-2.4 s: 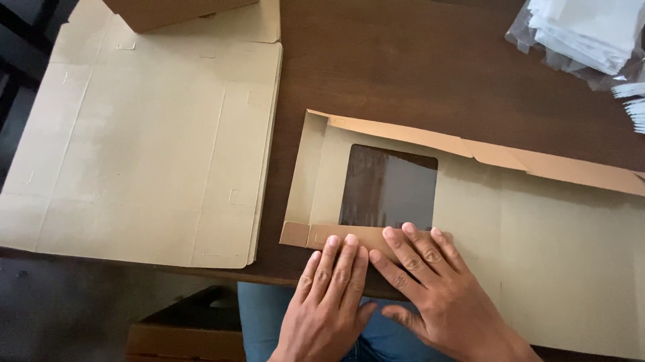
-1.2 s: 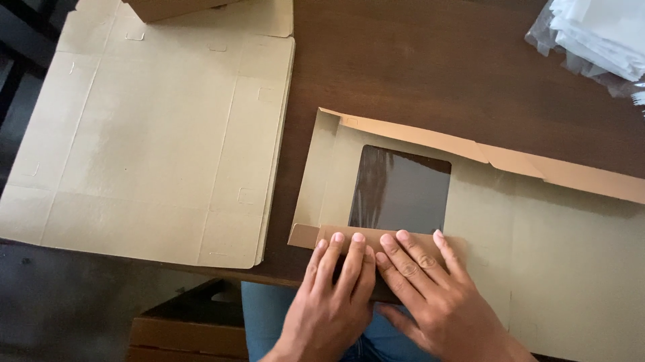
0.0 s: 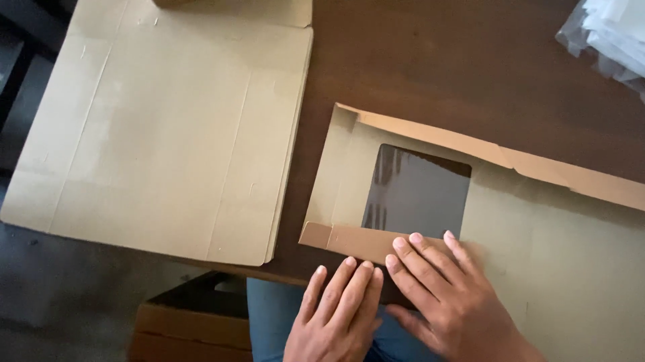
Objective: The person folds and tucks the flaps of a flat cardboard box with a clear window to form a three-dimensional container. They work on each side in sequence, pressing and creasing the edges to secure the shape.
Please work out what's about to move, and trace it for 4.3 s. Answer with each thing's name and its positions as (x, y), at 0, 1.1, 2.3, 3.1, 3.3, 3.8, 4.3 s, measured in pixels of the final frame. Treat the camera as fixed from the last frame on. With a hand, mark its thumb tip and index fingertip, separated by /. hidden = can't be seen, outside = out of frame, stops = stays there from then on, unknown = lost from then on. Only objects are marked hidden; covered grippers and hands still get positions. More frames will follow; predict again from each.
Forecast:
left hand: (381, 308)/(380, 275) (358, 286)/(366, 261) (355, 290)/(349, 255) (354, 287)/(345, 240) (358, 294)/(345, 241) (350, 286)/(345, 241) (338, 293)/(343, 241)
right hand: (386, 309)/(388, 262) (387, 307)/(390, 264) (387, 309)/(390, 263) (346, 312)/(352, 246) (349, 305)/(358, 248) (400, 313)/(409, 271) (448, 306)/(441, 278)

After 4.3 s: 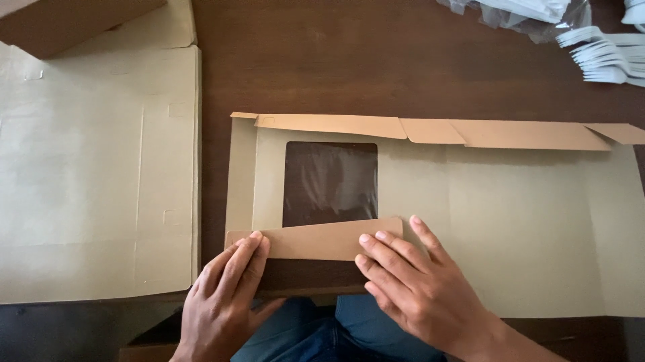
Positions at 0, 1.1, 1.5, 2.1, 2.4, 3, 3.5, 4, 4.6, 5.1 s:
flat cardboard box with clear window: (448, 207) (451, 205) (455, 205) (453, 205) (452, 204) (448, 207) (442, 212) (422, 211) (382, 214) (381, 212)
left hand: (281, 293)/(265, 244) (353, 316)/(337, 250) (380, 311)/(405, 258) (350, 300)/(380, 263) (303, 300)/(332, 257) (276, 311)/(286, 257) (258, 265)/(267, 238) (223, 240)/(236, 239) (231, 254)/(231, 261) (228, 250)/(235, 260)
right hand: (368, 282)/(358, 257) (436, 271)/(406, 251) (438, 270)/(407, 244) (430, 269)/(401, 247) (430, 268)/(400, 246) (426, 269)/(399, 246) (407, 269)/(394, 246) (368, 246)/(362, 209) (271, 245)/(286, 237) (274, 241)/(267, 236)

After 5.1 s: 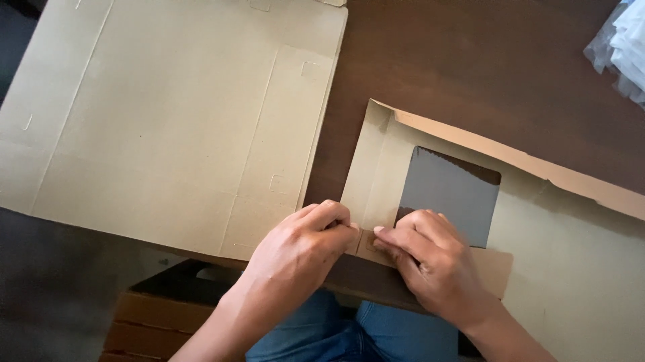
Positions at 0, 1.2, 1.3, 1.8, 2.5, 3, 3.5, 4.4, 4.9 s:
flat cardboard box with clear window: (556, 255) (586, 272) (577, 269) (570, 259) (566, 257) (561, 256) (559, 255) (547, 253) (556, 254)
left hand: (336, 237)/(344, 250) (442, 274)/(463, 249) (439, 275)/(470, 254) (507, 273)/(489, 259) (506, 269)/(484, 267) (498, 267)/(481, 265) (492, 266)/(473, 250) (488, 265)/(479, 247) (491, 261)/(477, 257)
right hand: (384, 241)/(377, 234) (533, 249)/(533, 219) (583, 259)/(574, 243) (552, 270)/(533, 252) (552, 265)/(536, 251) (554, 267)/(537, 249) (550, 283)/(536, 250) (479, 296)/(508, 247) (515, 289)/(517, 249)

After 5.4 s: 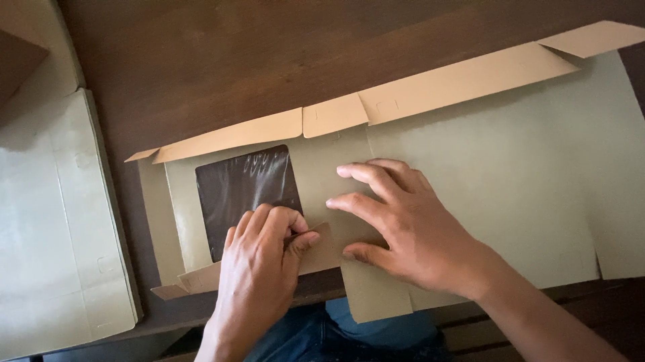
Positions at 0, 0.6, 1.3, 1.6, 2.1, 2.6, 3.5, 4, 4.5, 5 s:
left hand: (313, 232)/(301, 239) (311, 238)/(298, 245) (308, 245)/(298, 251) (308, 238)/(299, 244) (309, 238)/(300, 237) (309, 240)/(317, 235) (306, 236)/(309, 237) (307, 236)/(306, 235) (304, 238)/(304, 237) (304, 239)/(301, 242)
right hand: (341, 253)/(334, 207) (341, 253)/(334, 206) (343, 255)/(334, 208) (341, 252)/(333, 206) (340, 250)/(329, 208) (338, 254)/(327, 227) (338, 262)/(332, 233) (333, 266)/(331, 233) (328, 265)/(332, 232) (322, 267)/(334, 229)

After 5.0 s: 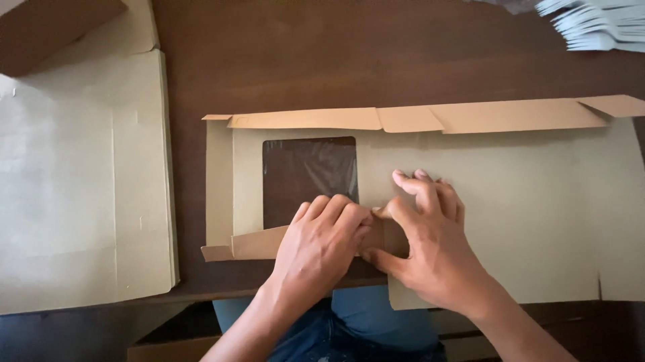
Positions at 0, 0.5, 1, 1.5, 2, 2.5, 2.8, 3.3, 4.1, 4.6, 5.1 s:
left hand: (363, 223)/(358, 226) (363, 222)/(358, 226) (336, 294)/(343, 264) (327, 286)/(340, 256) (293, 286)/(301, 257) (249, 298)/(259, 257) (242, 305)/(249, 258) (302, 309)/(312, 250) (354, 314)/(385, 248) (379, 285)/(392, 249) (386, 260)/(390, 255)
right hand: (365, 255)/(381, 221) (362, 254)/(387, 225) (360, 254)/(382, 218) (362, 257)/(383, 217) (363, 257)/(383, 218) (365, 258)/(384, 216) (365, 256)/(384, 216) (362, 256)/(382, 217) (420, 245)/(384, 199) (474, 295)/(452, 253) (444, 275)/(430, 259)

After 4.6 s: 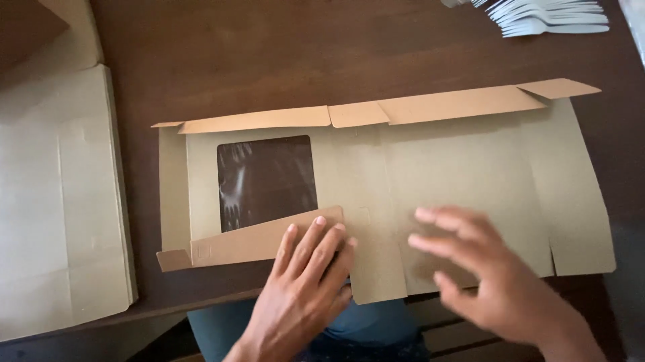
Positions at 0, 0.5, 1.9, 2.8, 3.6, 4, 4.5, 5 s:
left hand: (345, 280)/(352, 242) (346, 254)/(350, 249) (338, 228)/(345, 218) (355, 237)/(346, 219) (362, 246)/(381, 223) (364, 247)/(381, 226) (361, 244)/(379, 225) (366, 241)/(384, 221)
right hand: (434, 278)/(408, 239) (404, 262)/(390, 248) (379, 244)/(360, 222) (388, 260)/(369, 222) (395, 241)/(391, 222) (395, 242)/(390, 224) (394, 239)/(389, 224) (399, 241)/(391, 226)

